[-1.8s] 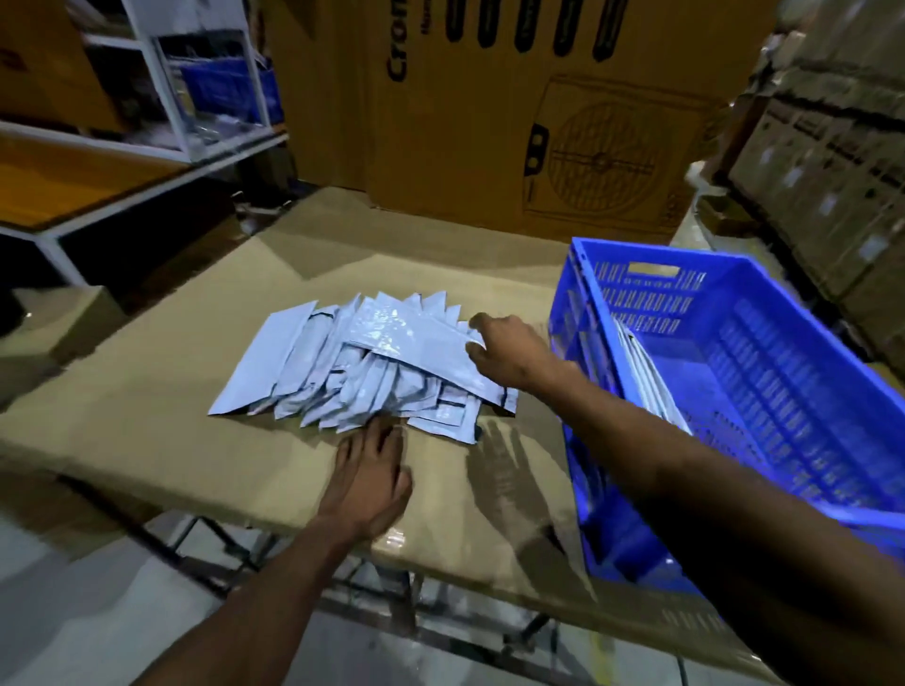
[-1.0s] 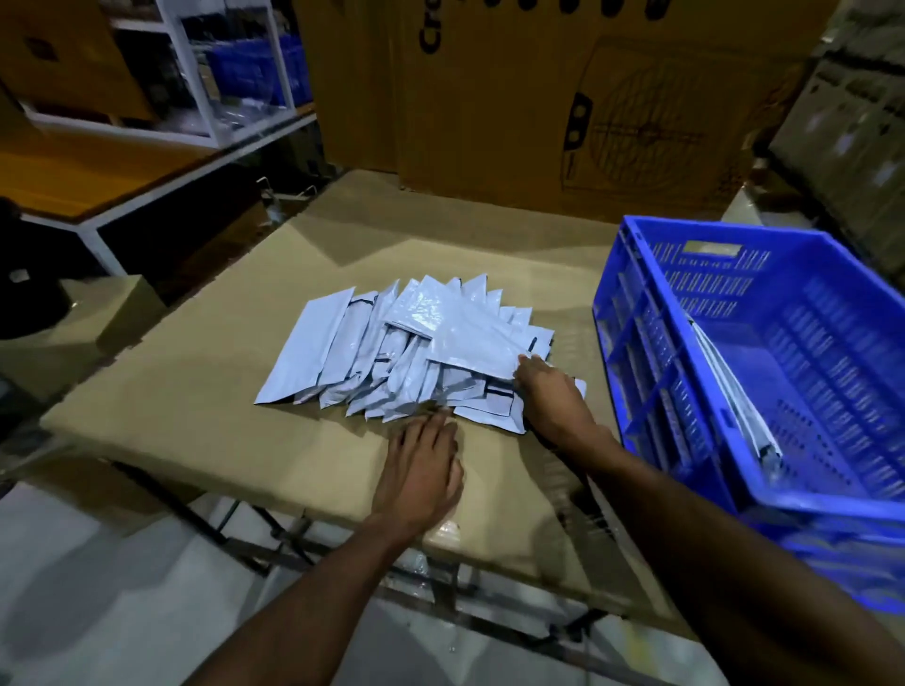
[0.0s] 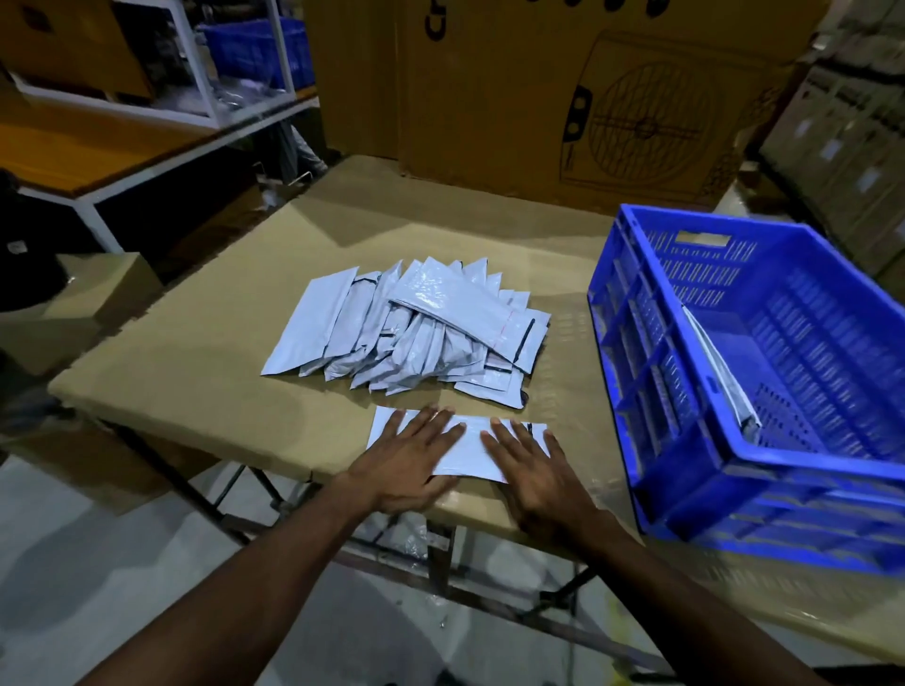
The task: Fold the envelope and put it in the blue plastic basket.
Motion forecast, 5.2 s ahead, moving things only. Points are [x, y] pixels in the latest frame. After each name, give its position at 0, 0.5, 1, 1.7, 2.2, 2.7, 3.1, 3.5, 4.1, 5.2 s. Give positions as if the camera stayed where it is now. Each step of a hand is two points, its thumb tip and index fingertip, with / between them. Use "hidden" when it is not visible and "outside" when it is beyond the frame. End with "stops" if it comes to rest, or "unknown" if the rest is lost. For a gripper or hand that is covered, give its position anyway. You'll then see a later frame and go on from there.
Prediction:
white plastic envelope: [458, 444] [453, 446] [457, 448] [456, 451] [457, 451] [455, 450] [459, 451] [457, 449] [472, 432] [731, 282]
left hand: [460, 474]/[460, 421] [467, 451]/[472, 420] [462, 457]/[465, 417] [409, 454]/[409, 406] [403, 443]/[401, 404] [438, 451]/[440, 412] [423, 453]/[422, 409] [425, 451]/[426, 408] [418, 451]/[440, 426] [552, 442]/[539, 399]
right hand: [498, 480]/[490, 439] [480, 467]/[476, 443] [482, 461]/[485, 427] [449, 458]/[458, 424] [504, 452]/[506, 421] [485, 457]/[492, 425] [450, 460]/[450, 424] [471, 494]/[466, 462] [477, 483]/[459, 484] [765, 296]/[734, 264]

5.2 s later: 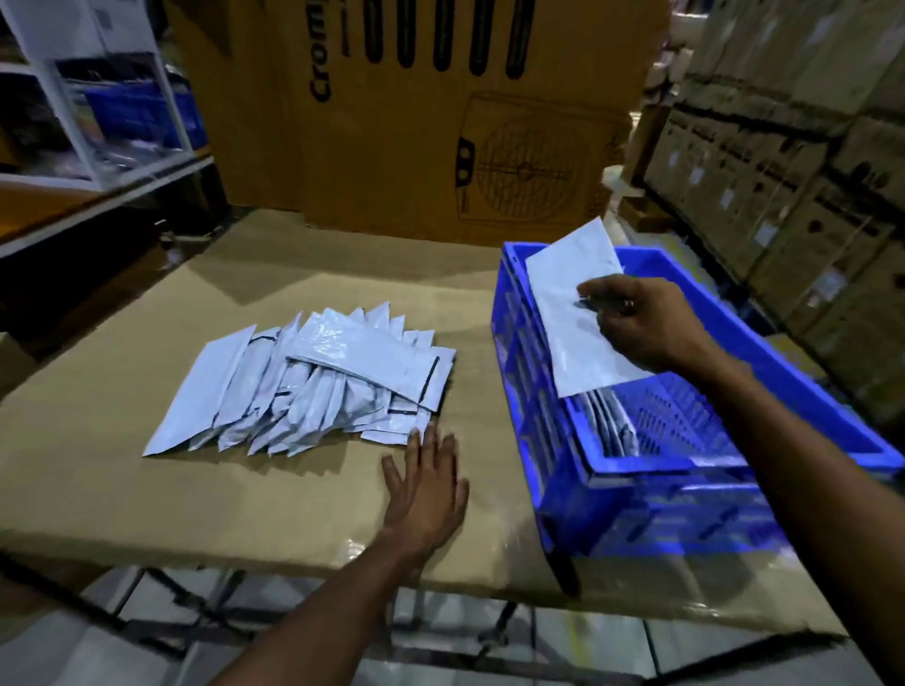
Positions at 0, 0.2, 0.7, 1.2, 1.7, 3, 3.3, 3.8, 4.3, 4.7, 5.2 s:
white plastic envelope: [587, 308] [630, 305] [619, 374] [613, 376] [610, 379] hidden hidden hidden hidden hidden hidden
white plastic envelope: [371, 356] [371, 356] [371, 356] [371, 356] [371, 356] [366, 352] [373, 359] [378, 387] [372, 445] [372, 495] [375, 503]
left hand: [462, 477]/[448, 436] [466, 473]/[449, 437] [464, 474]/[447, 450] [463, 475]/[447, 451] [462, 476]/[446, 454] [374, 470]/[358, 434] [374, 475]/[359, 439] [365, 488]/[361, 458] [370, 481]/[367, 430] [351, 524]/[357, 490] [374, 510]/[381, 483]
right hand: [615, 318]/[586, 292] [656, 315]/[623, 293] [623, 409]/[588, 359] [614, 397]/[585, 345] [614, 389]/[603, 327] [409, 403]/[398, 362] [426, 399]/[403, 373] [405, 411]/[423, 411] [419, 473]/[410, 469] [423, 519]/[395, 487] [381, 504]/[379, 475]

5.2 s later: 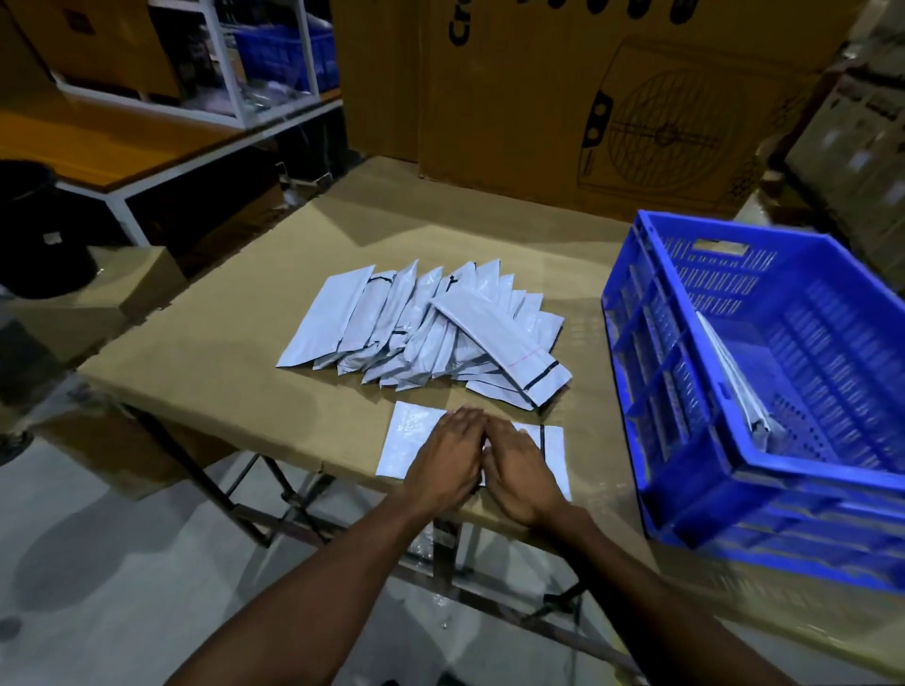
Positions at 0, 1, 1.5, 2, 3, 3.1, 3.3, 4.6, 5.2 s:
white plastic envelope: [474, 450] [473, 450] [474, 451] [470, 450] [474, 445] [473, 439] [472, 435] [797, 285] [745, 392]
left hand: [474, 456]/[480, 432] [444, 456]/[445, 408] [446, 456]/[442, 406] [480, 446]/[483, 418] [448, 456]/[446, 406] [448, 467]/[453, 415] [421, 455]/[443, 423] [563, 446]/[546, 396] [558, 451]/[544, 421]
right hand: [486, 450]/[481, 424] [493, 461]/[503, 419] [498, 460]/[511, 421] [486, 466]/[492, 437] [497, 481]/[498, 475] [501, 469]/[500, 461] [493, 481]/[471, 468] [827, 307]/[800, 272] [754, 408]/[736, 388]

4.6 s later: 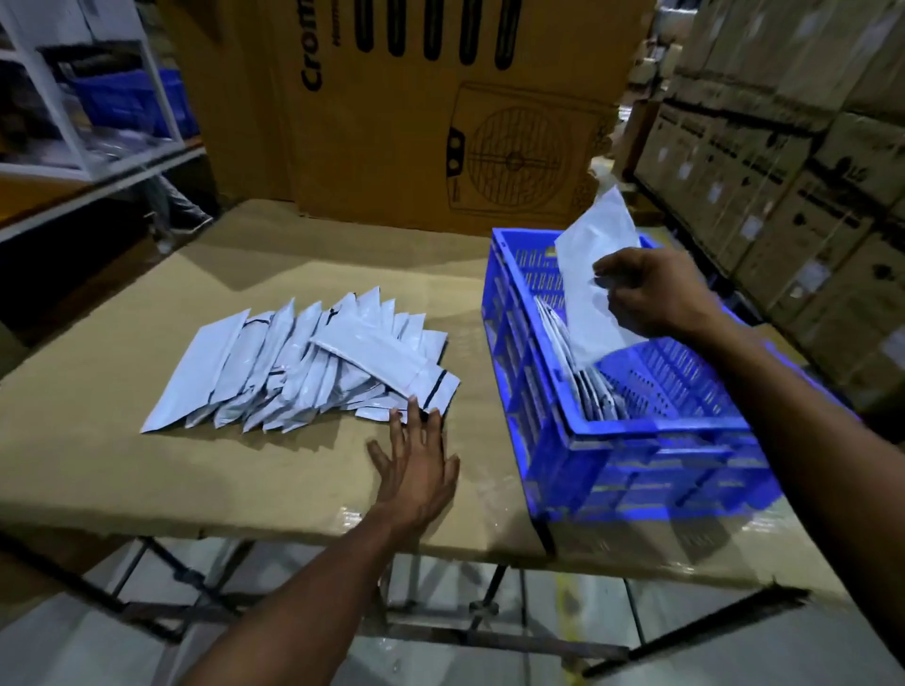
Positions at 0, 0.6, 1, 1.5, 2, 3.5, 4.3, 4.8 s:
white plastic envelope: [601, 279] [596, 374] [588, 360] [591, 365] hidden hidden hidden hidden
white plastic envelope: [386, 362] [386, 362] [386, 362] [386, 362] [386, 362] [385, 471] stops
left hand: [453, 454]/[433, 410] [450, 459]/[436, 433] [450, 459]/[435, 436] [447, 461]/[434, 442] [400, 467]/[387, 435] [344, 503]/[353, 469] [379, 478]/[377, 452] [334, 480]/[333, 440]
right hand: [625, 294]/[602, 268] [606, 386]/[590, 371] [597, 356]/[572, 330] [598, 364]/[570, 334] [531, 292]/[528, 279] [413, 500]/[378, 474] [395, 480]/[400, 449] [400, 474]/[413, 438]

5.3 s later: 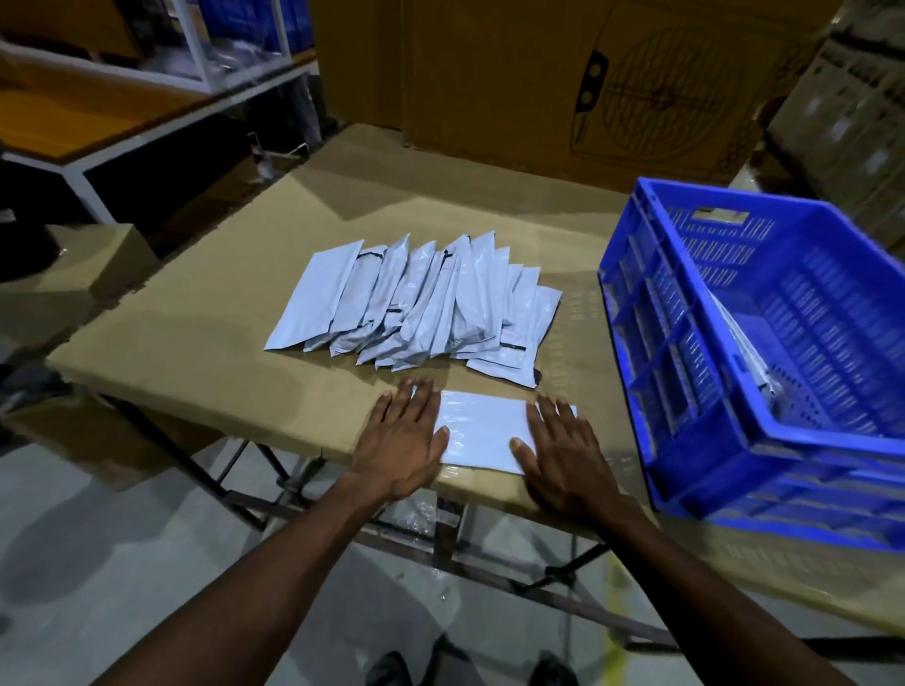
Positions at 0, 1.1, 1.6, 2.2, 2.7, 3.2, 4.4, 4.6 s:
white plastic envelope: [482, 431] [481, 429] [491, 417] [475, 395] [680, 277] [830, 297] [745, 357] [752, 365]
left hand: [445, 424]/[432, 384] [448, 429]/[449, 387] [461, 451]/[460, 394] [439, 409]/[422, 354] [532, 428]/[520, 383] [578, 418]/[563, 373] [579, 418]/[561, 384] [578, 418]/[559, 387]
right hand: [519, 440]/[533, 404] [508, 441]/[522, 400] [512, 457]/[497, 430] [518, 434]/[500, 426] [703, 285]/[686, 251] [854, 309]/[817, 277] [755, 359]/[725, 321] [779, 343]/[744, 299]

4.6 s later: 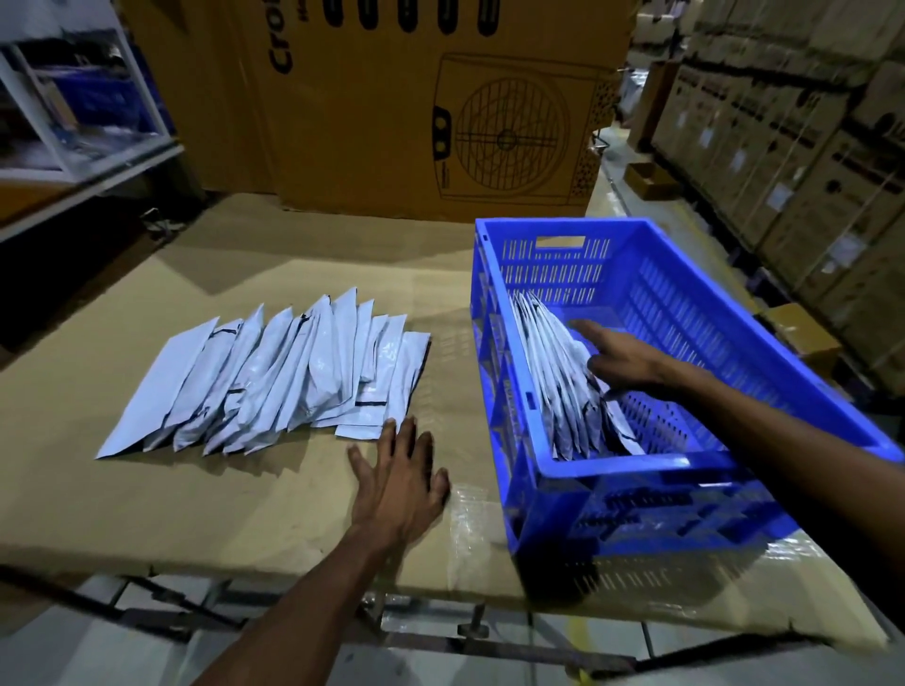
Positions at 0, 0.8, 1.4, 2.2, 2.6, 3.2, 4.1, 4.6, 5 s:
white plastic envelope: [325, 359] [325, 359] [324, 358] [355, 471] [351, 481] [343, 489] stops
left hand: [439, 469]/[426, 437] [339, 472]/[329, 435] [335, 461]/[320, 423] [300, 513]/[321, 467] [251, 500]/[279, 460] [344, 487]/[336, 454] [341, 492]/[345, 449] [312, 500]/[315, 453] [311, 502]/[313, 454]
right hand: [602, 363]/[571, 324] [377, 310]/[382, 291] [357, 397]/[336, 392] [383, 459]/[339, 432] [364, 512]/[335, 465] [360, 478]/[364, 455] [362, 490]/[370, 456] [358, 491]/[373, 453] [335, 495]/[346, 463]

